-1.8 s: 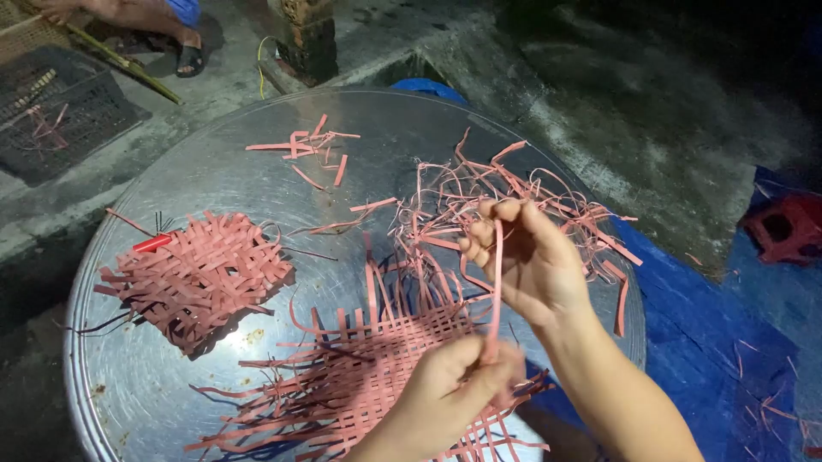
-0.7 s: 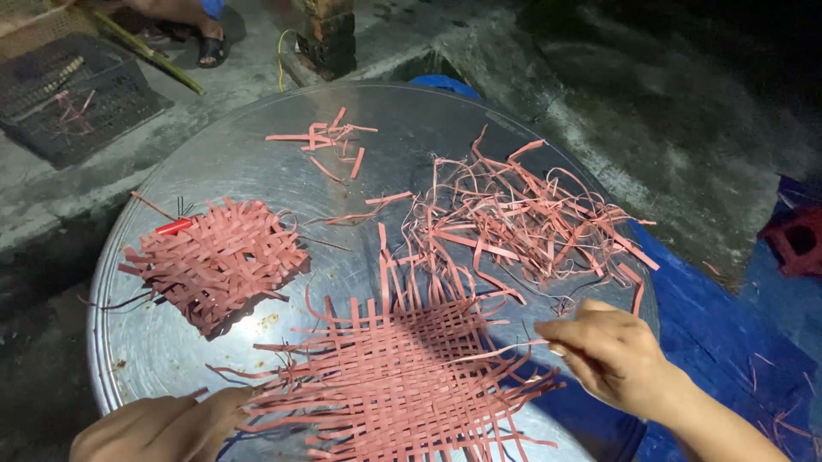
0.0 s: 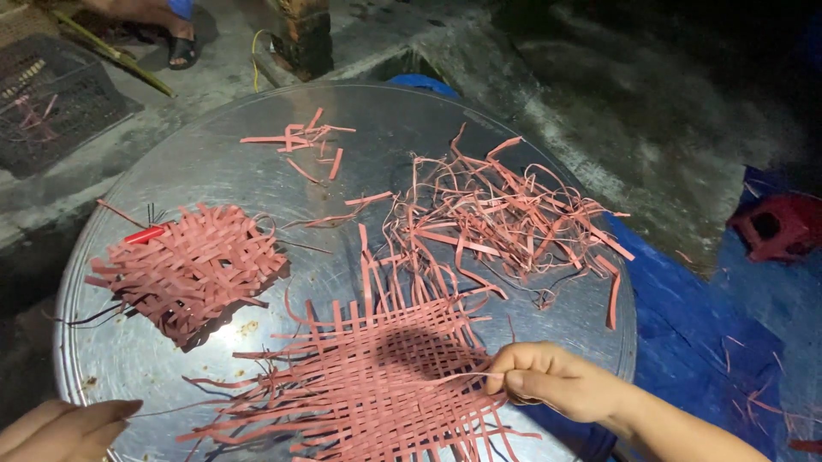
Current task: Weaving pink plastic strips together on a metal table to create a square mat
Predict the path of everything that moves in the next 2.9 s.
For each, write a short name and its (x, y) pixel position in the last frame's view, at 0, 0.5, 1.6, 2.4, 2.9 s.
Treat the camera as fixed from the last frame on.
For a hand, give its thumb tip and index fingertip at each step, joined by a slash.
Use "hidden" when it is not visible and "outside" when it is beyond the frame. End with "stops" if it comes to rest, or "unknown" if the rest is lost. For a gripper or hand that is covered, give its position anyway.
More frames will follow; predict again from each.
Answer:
long pink plastic strip: (327, 395) (393, 359) (489, 393) (461, 375) (465, 353)
left hand: (115, 456)/(141, 434) (234, 411)/(249, 420) (482, 406)/(481, 420) (431, 420)/(421, 447) (369, 446)/outside
right hand: (507, 378)/(489, 390) (557, 317)/(535, 321) (491, 374)/(522, 379) (484, 295)/(534, 316) (544, 241)/(572, 272)

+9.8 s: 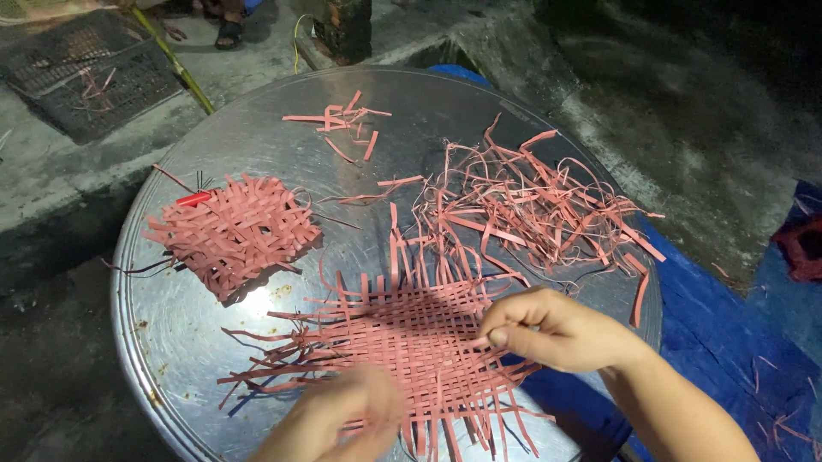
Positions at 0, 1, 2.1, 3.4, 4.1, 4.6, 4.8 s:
long pink plastic strip: (447, 357) (459, 339) (542, 268) (521, 276) (524, 299) (532, 316) (533, 316)
left hand: (405, 404)/(410, 376) (305, 459)/(331, 418) (537, 256)/(515, 245) (466, 335)/(477, 296) (470, 339)/(491, 298) stops
right hand: (494, 339)/(480, 347) (581, 252)/(578, 263) (565, 256)/(565, 268) (480, 232)/(481, 241) (473, 256)/(473, 249) (464, 261)/(471, 258) (463, 262)/(469, 259)

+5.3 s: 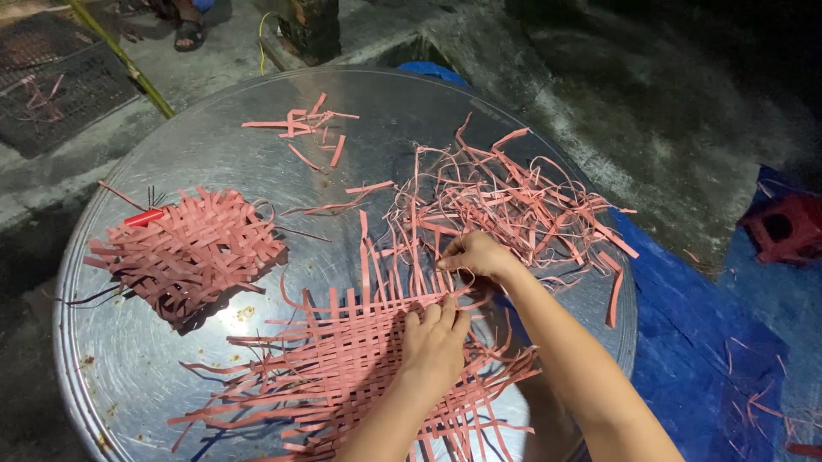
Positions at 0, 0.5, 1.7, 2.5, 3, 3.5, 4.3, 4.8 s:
long pink plastic strip: (509, 321) (554, 277) (569, 276) (495, 312) (491, 304) (472, 271) (463, 282) (446, 284)
right hand: (437, 267)/(444, 267) (449, 222)/(455, 223) (463, 215)/(468, 213) (460, 270)/(463, 266) (447, 232)/(447, 235) (446, 248)/(441, 253) (442, 276)/(434, 275) (444, 272)/(439, 268)

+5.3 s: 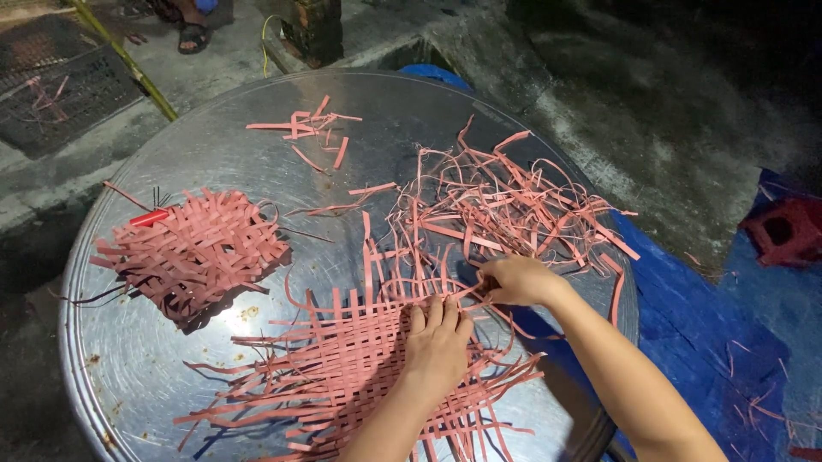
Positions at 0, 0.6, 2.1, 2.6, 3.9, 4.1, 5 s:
long pink plastic strip: (456, 290) (457, 291) (457, 291) (456, 289) (457, 291) (455, 291) (421, 265)
left hand: (458, 344)/(468, 313) (456, 343)/(466, 313) (454, 342)/(466, 317) (454, 342)/(465, 317) (453, 343)/(464, 320) (455, 343)/(464, 321) (453, 343)/(464, 330)
right hand: (492, 293)/(492, 286) (483, 287)/(486, 295) (480, 280)/(470, 284) (477, 279)/(472, 285) (480, 281)/(474, 287) (479, 280)/(471, 287) (442, 284)/(437, 292)

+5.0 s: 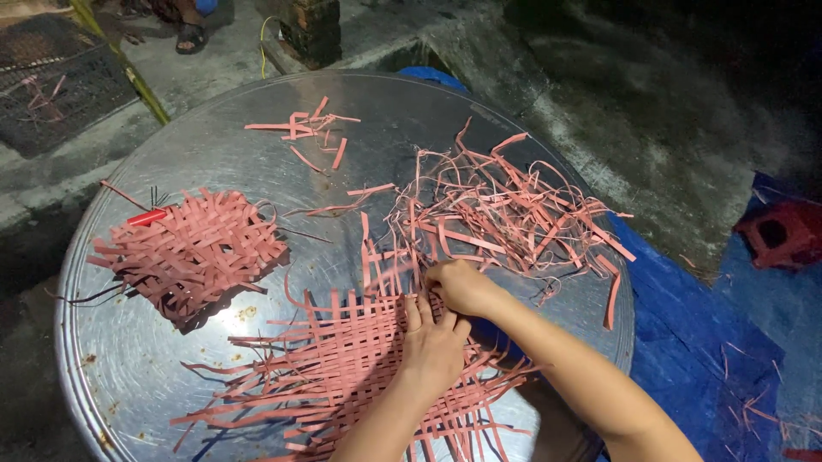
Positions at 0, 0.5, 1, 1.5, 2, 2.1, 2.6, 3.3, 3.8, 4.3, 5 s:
long pink plastic strip: (419, 266) (423, 292) (421, 293) (433, 280) (433, 274) (435, 275) (436, 276) (440, 290) (428, 293) (422, 295) (430, 281)
left hand: (451, 343)/(461, 330) (450, 342)/(464, 315) (413, 291)/(395, 298) (435, 275)/(433, 277) (431, 268)/(434, 258) (432, 269)/(439, 264) (431, 273)/(434, 271) (444, 300)/(446, 298) (421, 292)/(417, 295) (411, 299)/(398, 310) (432, 284)/(430, 283)
right hand: (440, 285)/(435, 292) (447, 286)/(438, 287) (438, 286)/(437, 288) (433, 295)/(437, 290) (439, 289)/(440, 287) (439, 288)/(438, 286) (440, 289)/(433, 283) (443, 287)/(440, 282) (437, 290)/(438, 278) (434, 293)/(437, 288) (425, 294)/(428, 292)

